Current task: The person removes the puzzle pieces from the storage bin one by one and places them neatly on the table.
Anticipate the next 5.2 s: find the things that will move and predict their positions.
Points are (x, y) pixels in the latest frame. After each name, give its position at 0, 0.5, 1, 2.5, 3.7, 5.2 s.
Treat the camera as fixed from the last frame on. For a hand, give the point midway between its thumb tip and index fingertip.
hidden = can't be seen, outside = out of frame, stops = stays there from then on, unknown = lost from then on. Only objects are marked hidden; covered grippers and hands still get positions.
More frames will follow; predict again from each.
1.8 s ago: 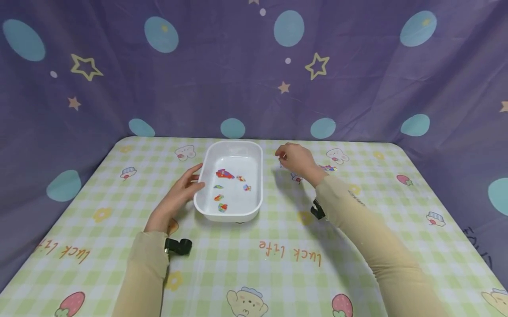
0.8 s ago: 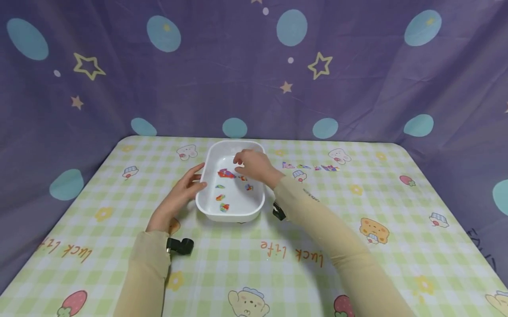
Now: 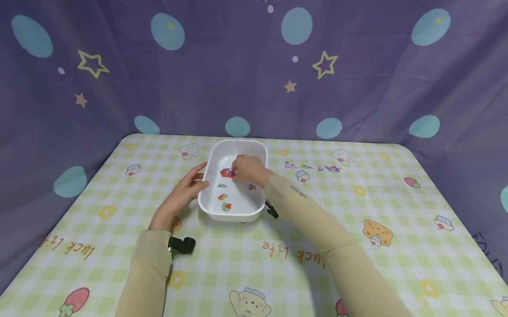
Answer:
large red and purple puzzle piece: (228, 173) (227, 177) (226, 180) (247, 157) (294, 153) (346, 164)
right hand: (227, 176) (228, 176) (225, 181) (242, 158) (289, 155) (339, 165)

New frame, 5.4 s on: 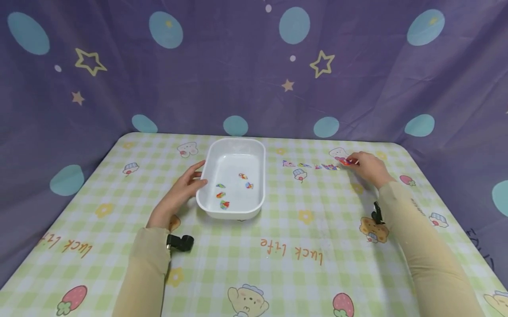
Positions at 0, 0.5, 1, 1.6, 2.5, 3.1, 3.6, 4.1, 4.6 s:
right hand: (341, 164) (345, 166) (348, 167) (325, 155) (263, 159) (231, 184) (219, 200) (218, 207) (223, 206)

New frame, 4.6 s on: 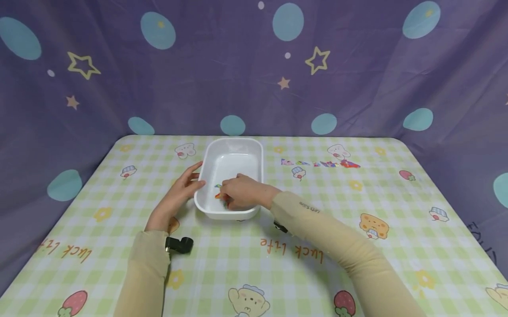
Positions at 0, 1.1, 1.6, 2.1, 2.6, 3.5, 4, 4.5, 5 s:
small red and green puzzle piece: (225, 204) (243, 175) (264, 168) (285, 166) (289, 167) (286, 169) stops
right hand: (221, 207) (236, 178) (256, 168) (276, 166) (280, 170) (279, 170) (268, 159) (245, 157) (224, 175)

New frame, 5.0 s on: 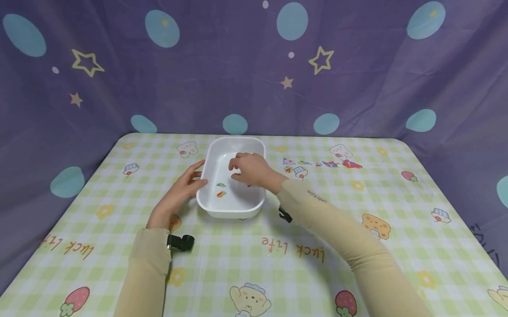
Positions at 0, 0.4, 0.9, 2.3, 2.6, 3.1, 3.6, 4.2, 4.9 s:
small orange puzzle piece: (221, 195) (221, 195) (222, 194) (234, 181) (242, 174) (261, 160) (284, 158) (301, 162) (299, 169)
right hand: (226, 174) (217, 189) (216, 199) (226, 185) (232, 177) (252, 162) (274, 160) (291, 164) (291, 170)

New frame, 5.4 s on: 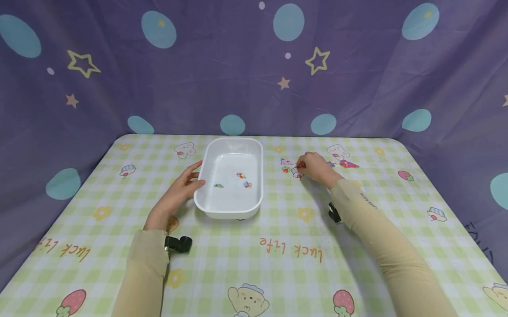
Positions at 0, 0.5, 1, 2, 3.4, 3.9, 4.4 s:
small blue and purple puzzle piece: (248, 185) (248, 185) (248, 185) hidden (241, 181) (248, 172) (262, 164)
right hand: (292, 169) (287, 164) (263, 159) (237, 183) (232, 184) (240, 174) (254, 164)

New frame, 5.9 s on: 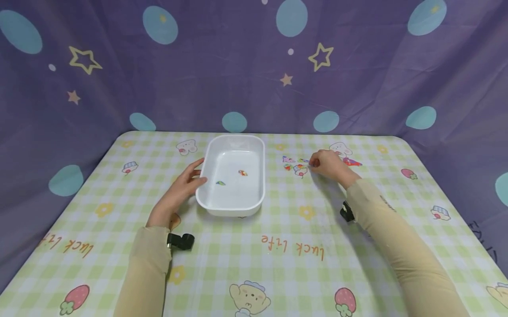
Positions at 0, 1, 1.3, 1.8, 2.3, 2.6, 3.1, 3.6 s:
right hand: (305, 167) (299, 163) (284, 159) (260, 153) (243, 159) (238, 165) (237, 170) (237, 172)

